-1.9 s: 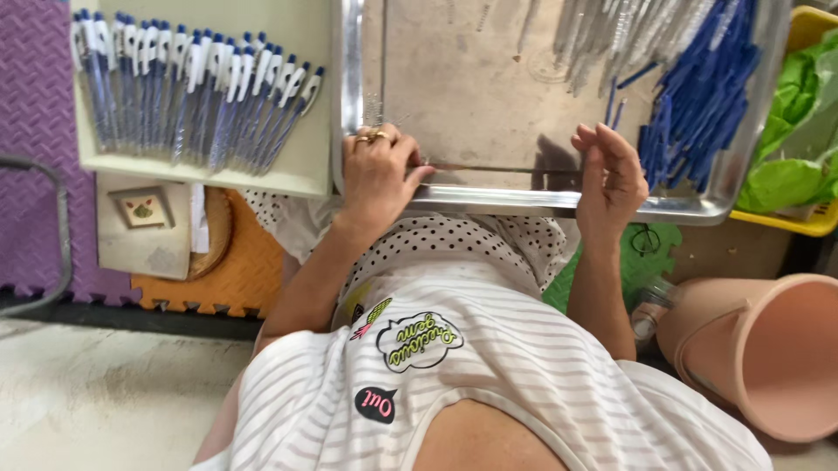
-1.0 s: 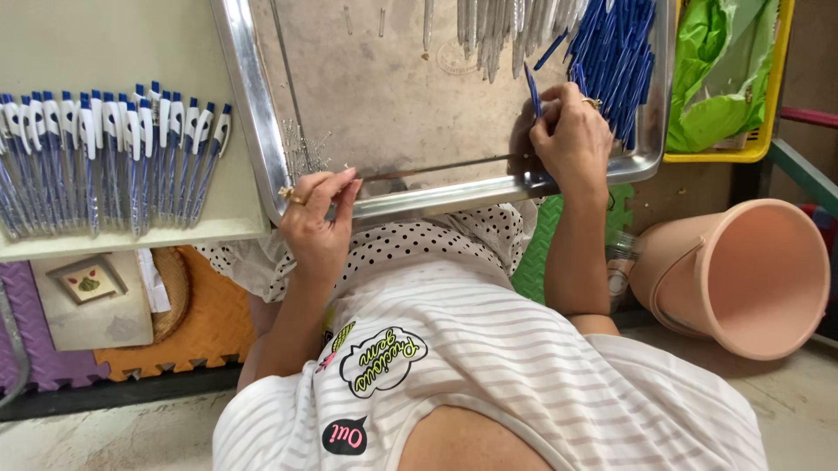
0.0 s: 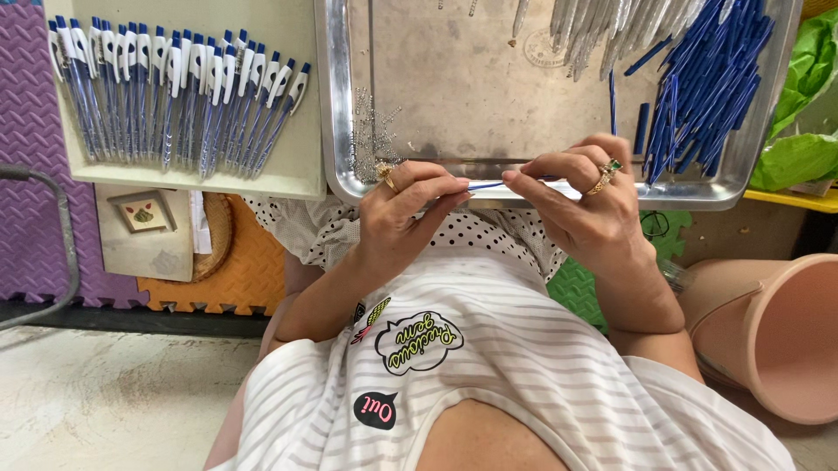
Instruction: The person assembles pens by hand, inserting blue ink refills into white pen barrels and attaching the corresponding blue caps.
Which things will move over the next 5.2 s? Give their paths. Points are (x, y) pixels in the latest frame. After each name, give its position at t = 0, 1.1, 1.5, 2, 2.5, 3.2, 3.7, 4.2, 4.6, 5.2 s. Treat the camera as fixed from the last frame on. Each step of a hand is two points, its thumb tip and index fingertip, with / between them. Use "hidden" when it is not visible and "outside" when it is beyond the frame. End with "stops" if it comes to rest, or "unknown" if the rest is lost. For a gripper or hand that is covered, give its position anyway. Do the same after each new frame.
thin blue ink refill: (495, 184) (544, 158) (609, 156) (611, 149) (597, 152) (593, 155) hidden hidden hidden hidden
clear pen barrel with white clip: (519, 17) (519, 17) outside (521, 128) (492, 188) (502, 193) (506, 160) (356, 150) (312, 150) (316, 153)
thin blue ink refill: (611, 105) (611, 105) (611, 105) (611, 105) (611, 105) (611, 105) (611, 105) (611, 105) (624, 107) (645, 108)
small metal spring: (467, 188) (516, 172) (589, 168) (584, 166) (567, 171) (534, 175) hidden hidden hidden hidden
left hand: (464, 191)/(465, 183) (560, 219)/(573, 147) outside (506, 146)/(536, 105) (489, 203)/(512, 180) (501, 203)/(524, 173) (487, 177)/(511, 159) (346, 154)/(359, 133) (299, 161)/(322, 120) (306, 166)/(326, 124)
right hand: (529, 178)/(512, 183) (585, 143)/(568, 133) (638, 144)/(628, 136) (651, 138)/(640, 120) (646, 131)/(629, 122) (638, 143)/(625, 135) (540, 135)/(525, 125) (622, 127)/(620, 118) (612, 142)/(623, 128) (729, 149)/(724, 135)

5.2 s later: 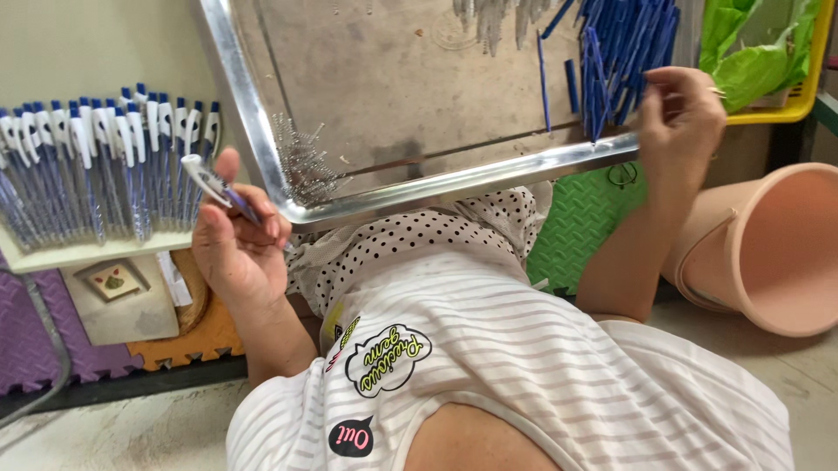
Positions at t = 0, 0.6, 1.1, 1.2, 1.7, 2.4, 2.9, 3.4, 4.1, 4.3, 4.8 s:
clear pen barrel with white clip: (225, 194) (230, 192) (251, 193) (274, 186) (388, 168) (425, 200) (431, 200) (431, 201) (422, 193) (416, 194) (408, 188)
blue pen plunger cap: (571, 86) (571, 86) (572, 83) (568, 81) (378, 210) hidden hidden hidden hidden hidden hidden
left hand: (216, 211)/(233, 160) (216, 207)/(235, 155) (243, 210)/(260, 166) (271, 206)/(282, 158) (435, 190)/(426, 169) (433, 224)/(457, 205) (432, 222)/(459, 190) (432, 226)/(458, 216) (429, 225)/(465, 199) (426, 219)/(460, 192) (421, 220)/(449, 190)
right hand: (655, 89)/(646, 77) (598, 122)/(610, 121) (560, 107)/(578, 101) (570, 102)/(580, 102) (457, 189)/(447, 182) (555, 88)/(547, 78) (492, 128)/(493, 109) (466, 139)/(464, 121) (452, 150)/(432, 127) (467, 170)/(426, 113) (451, 167)/(410, 106)

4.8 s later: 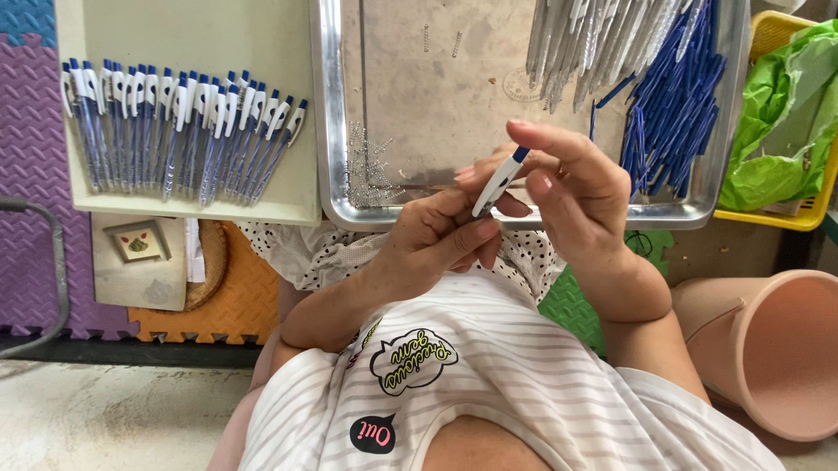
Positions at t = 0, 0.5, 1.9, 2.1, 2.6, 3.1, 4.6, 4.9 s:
clear pen barrel with white clip: (490, 195) (496, 194) (487, 196) (476, 196) (462, 175) (135, 79) (179, 138) (179, 138)
blue pen plunger cap: (520, 154) (532, 150) (521, 160) (502, 163) (484, 140) hidden hidden hidden
thin blue ink refill: (592, 122) (592, 122) (592, 122) (592, 122) (592, 122) (592, 122) (596, 137) (594, 140)
left hand: (491, 227)/(519, 207) (493, 223)/(527, 214) (491, 220)/(513, 203) (481, 218)/(500, 199) (466, 193)/(482, 170) (143, 73)/(131, 57) (396, 141)/(387, 141) (393, 135)/(397, 125)
right hand: (540, 181)/(515, 126) (539, 146)/(528, 137) (524, 142)/(441, 163) (515, 148)/(431, 160) (439, 199)/(427, 159) (570, 170)/(565, 132) (591, 162)/(597, 150) (602, 164)/(607, 144)

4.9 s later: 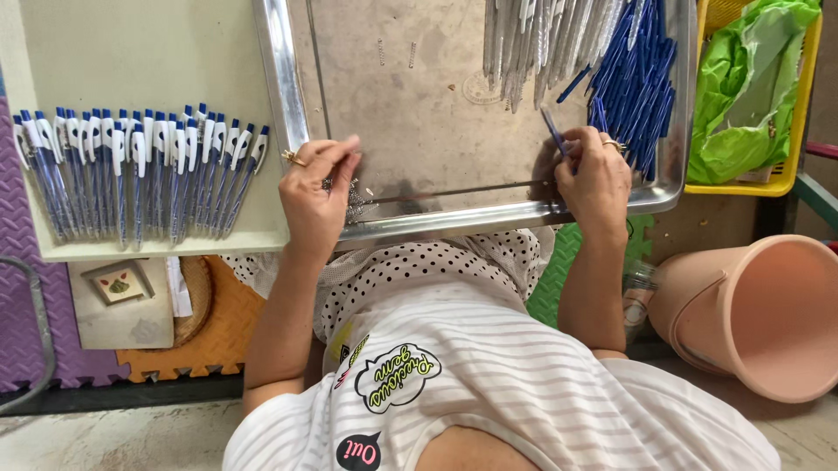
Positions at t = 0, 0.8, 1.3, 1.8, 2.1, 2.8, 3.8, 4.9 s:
thin blue ink refill: (555, 137) (527, 243) (487, 254) (492, 207) (537, 174) (582, 166) (498, 173) (411, 169)
clear pen barrel with white clip: hidden hidden hidden hidden hidden (507, 46) (417, 232) (402, 204)
small metal spring: hidden (427, 248) (435, 251) (457, 216) (519, 180) (563, 169) (463, 189) hidden
left hand: (356, 156)/(357, 147) (424, 257)/(417, 245) (431, 263)/(423, 248) (451, 220)/(451, 218) (526, 198)/(531, 145) (479, 35)/outside (405, 264)/(425, 228) (402, 243)/(413, 200)
right hand: (567, 159)/(570, 140) (582, 226)/(562, 212) (524, 245)/(522, 227) (498, 205)/(488, 197) (550, 166)/(538, 166) (593, 159)/(584, 158) (539, 150)/(524, 148) (434, 162)/(425, 134)

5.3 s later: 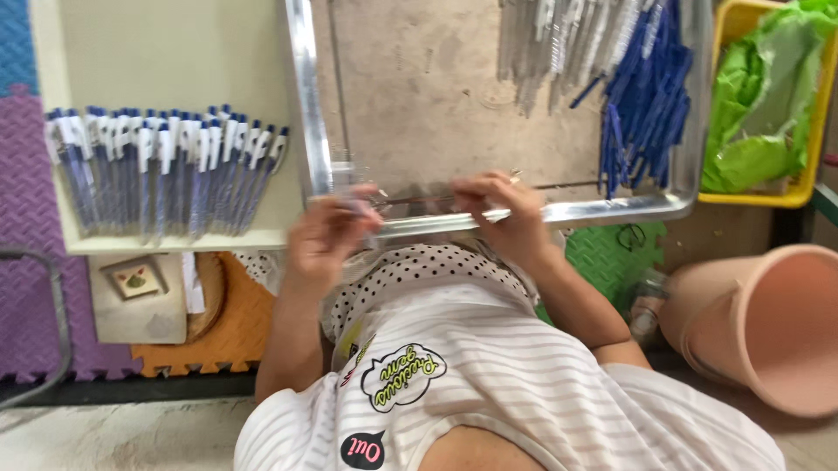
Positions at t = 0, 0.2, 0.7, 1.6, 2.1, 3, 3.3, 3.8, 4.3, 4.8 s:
clear pen barrel with white clip: (351, 203) (266, 194) (341, 194) (403, 168) (417, 184) (463, 242) (472, 243) (466, 237) (472, 237) (465, 235)
blue pen plunger cap: (587, 90) (587, 90) (606, 72) (458, 192) (477, 200) (504, 170) (506, 184) (497, 175) (504, 175) (497, 167)
left hand: (367, 223)/(372, 209) (300, 206)/(277, 177) (364, 209)/(355, 179) (428, 191)/(417, 153) (438, 214)/(430, 165) (459, 274)/(478, 231) (463, 276)/(484, 233) (466, 270)/(479, 217) stops
right hand: (459, 199)/(453, 183) (607, 144)/(604, 134) (596, 91)/(586, 88) (467, 209)/(465, 183) (491, 200)/(496, 189) (513, 170)/(508, 146) (509, 200)/(494, 181) (529, 194)/(503, 162) (512, 170)/(506, 167) (527, 189)/(499, 152)

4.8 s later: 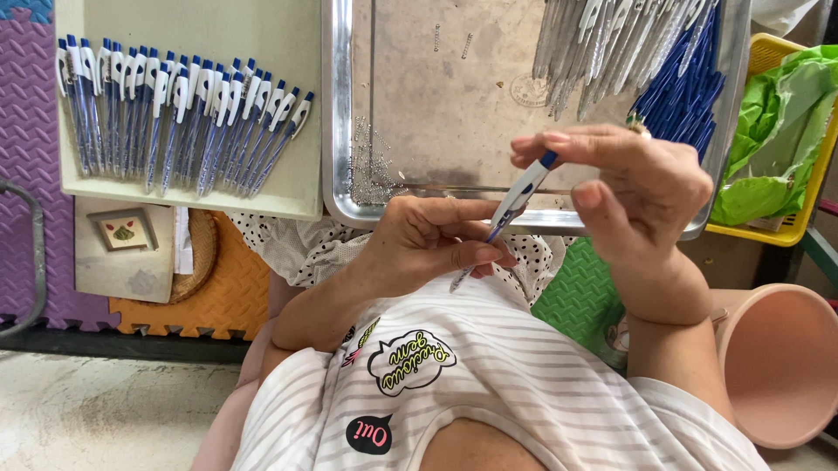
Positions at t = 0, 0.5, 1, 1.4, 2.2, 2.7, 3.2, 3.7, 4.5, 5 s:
clear pen barrel with white clip: (499, 226) (501, 174) (482, 164) (481, 159) (491, 184) (488, 167) (498, 190) (499, 179) (497, 195) (499, 177)
blue pen plunger cap: (549, 160) (527, 137) (504, 128) (501, 121) (521, 152) (517, 130) (523, 138) (528, 145) (537, 161) (529, 143)
left hand: (490, 259)/(512, 207) (482, 209)/(484, 159) (479, 194)/(476, 168) (475, 196)/(473, 163) (480, 203)/(487, 178) (470, 198)/(474, 163) (481, 216)/(488, 183) (480, 212)/(489, 185) (488, 221)/(496, 192) (481, 213)/(491, 193)
right hand: (580, 185)/(552, 145) (470, 196)/(474, 169) (452, 180)/(452, 159) (455, 180)/(449, 154) (534, 146)/(460, 140) (469, 175)/(524, 82) (536, 163)/(480, 168) (472, 191)/(466, 156) (539, 150)/(480, 155) (473, 186)/(494, 112)

